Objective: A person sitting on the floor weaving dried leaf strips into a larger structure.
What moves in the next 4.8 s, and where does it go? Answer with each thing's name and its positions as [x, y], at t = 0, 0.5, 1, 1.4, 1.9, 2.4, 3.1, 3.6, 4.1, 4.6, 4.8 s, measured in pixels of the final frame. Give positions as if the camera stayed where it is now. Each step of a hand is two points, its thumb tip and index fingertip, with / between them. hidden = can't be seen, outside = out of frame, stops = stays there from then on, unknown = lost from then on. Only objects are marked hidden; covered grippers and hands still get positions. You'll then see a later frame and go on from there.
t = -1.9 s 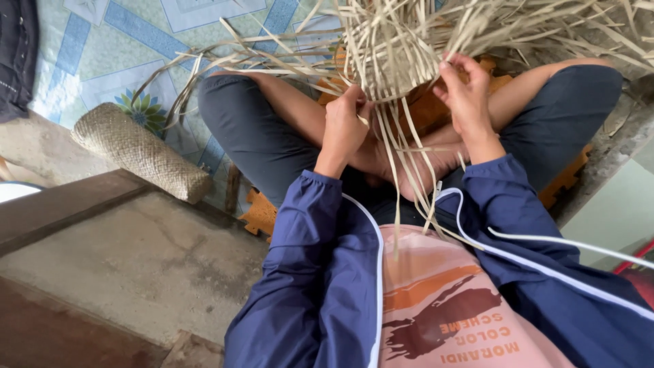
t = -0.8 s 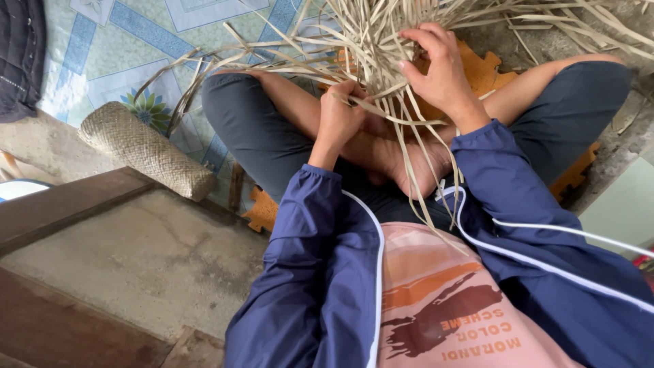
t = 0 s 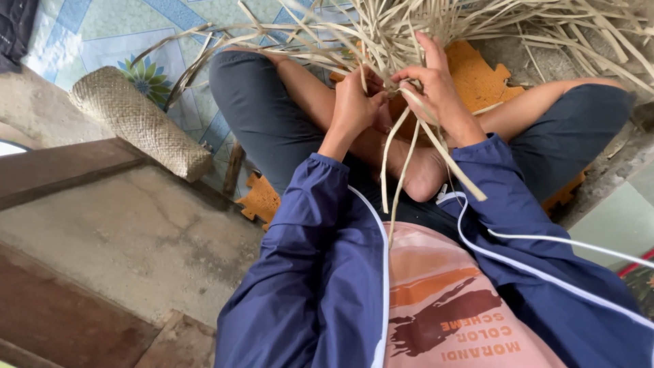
partly woven basket of dried leaf strips: [393, 43] [394, 46] [393, 49] [394, 50] [399, 49] [403, 47] stops
left hand: [382, 98]/[378, 86] [381, 99]/[375, 82] [388, 98]/[380, 76] [388, 99]/[386, 93] [383, 104]/[387, 95] [387, 97]/[392, 74] [393, 93]/[397, 74] [376, 104]/[385, 89] [390, 102]/[393, 92] [392, 95]/[400, 89] [398, 96]/[399, 89]
right hand: [399, 87]/[395, 82] [397, 98]/[398, 86] [401, 102]/[397, 94] [407, 107]/[403, 97] [401, 93]/[401, 87] [399, 90]/[410, 91] [405, 105]/[407, 99] [398, 102]/[398, 90] [405, 87]/[411, 89] [408, 82]/[417, 78] [411, 86]/[411, 76]

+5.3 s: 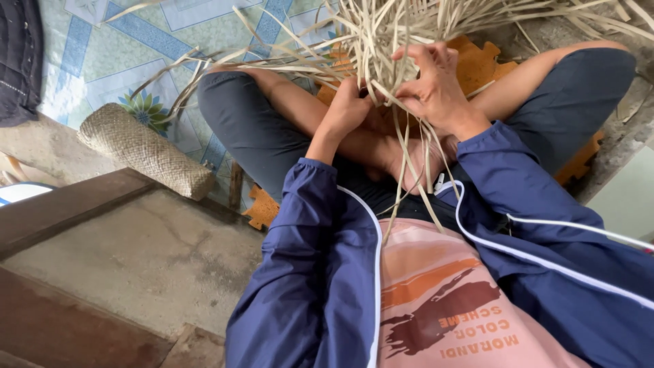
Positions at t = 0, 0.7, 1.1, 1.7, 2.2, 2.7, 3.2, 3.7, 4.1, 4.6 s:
left hand: [383, 95]/[383, 92] [376, 107]/[385, 91] [382, 100]/[385, 86] [371, 99]/[383, 91] [376, 104]/[382, 95] [375, 106]/[384, 92] [374, 105]/[378, 91] [385, 97]/[382, 94] [375, 101]/[380, 88] [382, 92]/[381, 82]
right hand: [395, 100]/[397, 105] [392, 82]/[397, 86] [392, 78]/[402, 81] [390, 107]/[393, 101] [404, 82]/[413, 81] [398, 100]/[395, 99] [391, 100]/[393, 102] [391, 77]/[396, 77] [401, 96]/[403, 96] [403, 103]/[401, 93]

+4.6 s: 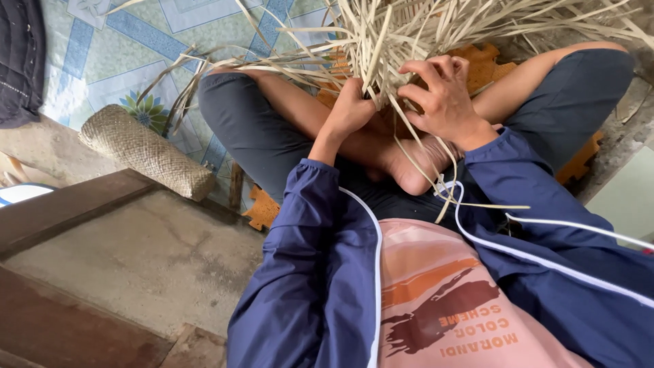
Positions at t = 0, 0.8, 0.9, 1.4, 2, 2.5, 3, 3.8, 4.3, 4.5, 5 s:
partly woven basket of dried leaf strips: [386, 53] [390, 56] [390, 57] [388, 56] [384, 55] [379, 55] [375, 54] [375, 64] [372, 55] [374, 53] [379, 55]
left hand: [384, 96]/[383, 86] [394, 104]/[393, 90] [396, 96]/[395, 88] [397, 98]/[391, 101] [393, 102]/[385, 103] [394, 90]/[383, 94] [388, 103]/[388, 96] [398, 103]/[369, 81] [353, 101]/[341, 78] [347, 111]/[337, 92] [356, 111]/[353, 108]
right hand: [405, 106]/[403, 96] [402, 91]/[398, 83] [406, 88]/[401, 74] [402, 109]/[400, 112] [395, 94]/[399, 90] [362, 145]/[374, 138] [422, 96]/[411, 92] [382, 128]/[377, 119] [308, 139]/[313, 146] [306, 129]/[317, 137] [304, 124]/[301, 127]

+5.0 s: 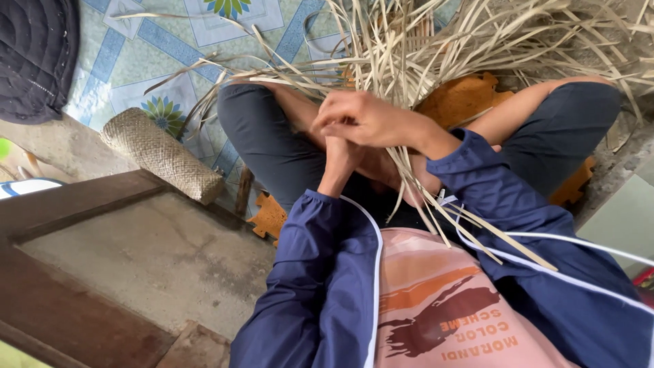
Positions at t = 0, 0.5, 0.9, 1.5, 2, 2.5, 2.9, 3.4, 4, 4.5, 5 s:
partly woven basket of dried leaf strips: [394, 70] [394, 71] [393, 64] [390, 65] [391, 65] [393, 63] [392, 62] [398, 68] [397, 73] [385, 67] [381, 65]
left hand: [368, 122]/[365, 118] [369, 121]/[371, 122] [368, 115]/[368, 109] [379, 123]/[373, 116] [378, 127]/[370, 102] [346, 112]/[342, 110] [369, 116]/[372, 110] [372, 115]/[371, 113] [381, 122]/[381, 122] [376, 111]/[374, 115] [373, 122]/[372, 121]
right hand: [323, 128]/[319, 130] [422, 90]/[424, 78] [403, 104]/[403, 92] [385, 117]/[386, 114] [386, 116]/[384, 114] [382, 115]/[387, 112] [388, 111]/[387, 106] [450, 59]/[488, 41] [444, 72]/[436, 47] [390, 71]/[407, 28] [371, 106]/[381, 43]

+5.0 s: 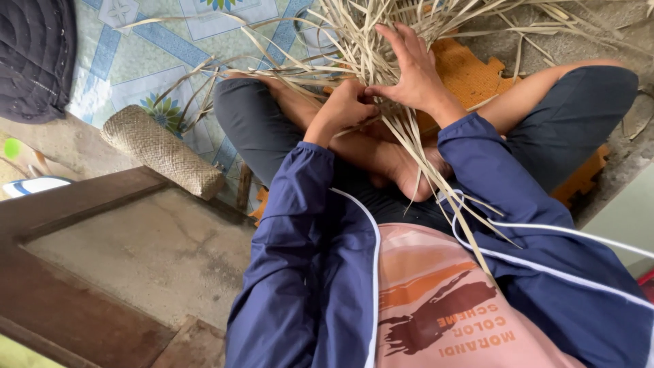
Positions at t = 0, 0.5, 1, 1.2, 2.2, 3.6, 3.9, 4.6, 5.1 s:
partly woven basket of dried leaf strips: [377, 51] [379, 54] [377, 56] [379, 58] [384, 56] [392, 57] stops
left hand: [371, 112]/[370, 111] [365, 115]/[369, 111] [362, 118]/[368, 114] [365, 113]/[370, 114] [369, 111]/[369, 113] [378, 107]/[380, 108] [379, 107]/[377, 110] [382, 109]/[382, 104] [384, 106]/[381, 109]
right hand: [369, 94]/[377, 28] [369, 92]/[370, 35] [375, 76]/[380, 24] [383, 75]/[383, 26] [387, 79]/[389, 82] [396, 120]/[394, 102] [396, 113]/[394, 104] [390, 93]/[391, 94] [390, 95]/[392, 93]

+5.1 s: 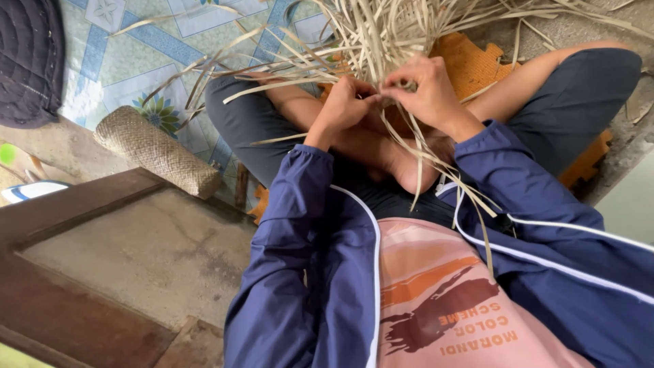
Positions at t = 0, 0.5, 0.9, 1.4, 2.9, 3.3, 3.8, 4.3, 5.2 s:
left hand: [379, 101]/[376, 105] [381, 104]/[374, 110] [383, 108]/[374, 106] [380, 105]/[374, 104] [387, 108]/[383, 108] [387, 101]/[380, 107] [395, 99]/[382, 104] [392, 92]/[380, 96] [383, 90]/[372, 87]
right hand: [383, 90]/[386, 87] [397, 107]/[384, 106] [393, 94]/[389, 99] [390, 83]/[389, 75] [396, 95]/[398, 96] [394, 92]/[393, 52] [405, 113]/[398, 111] [411, 103]/[402, 91] [405, 100]/[405, 86]

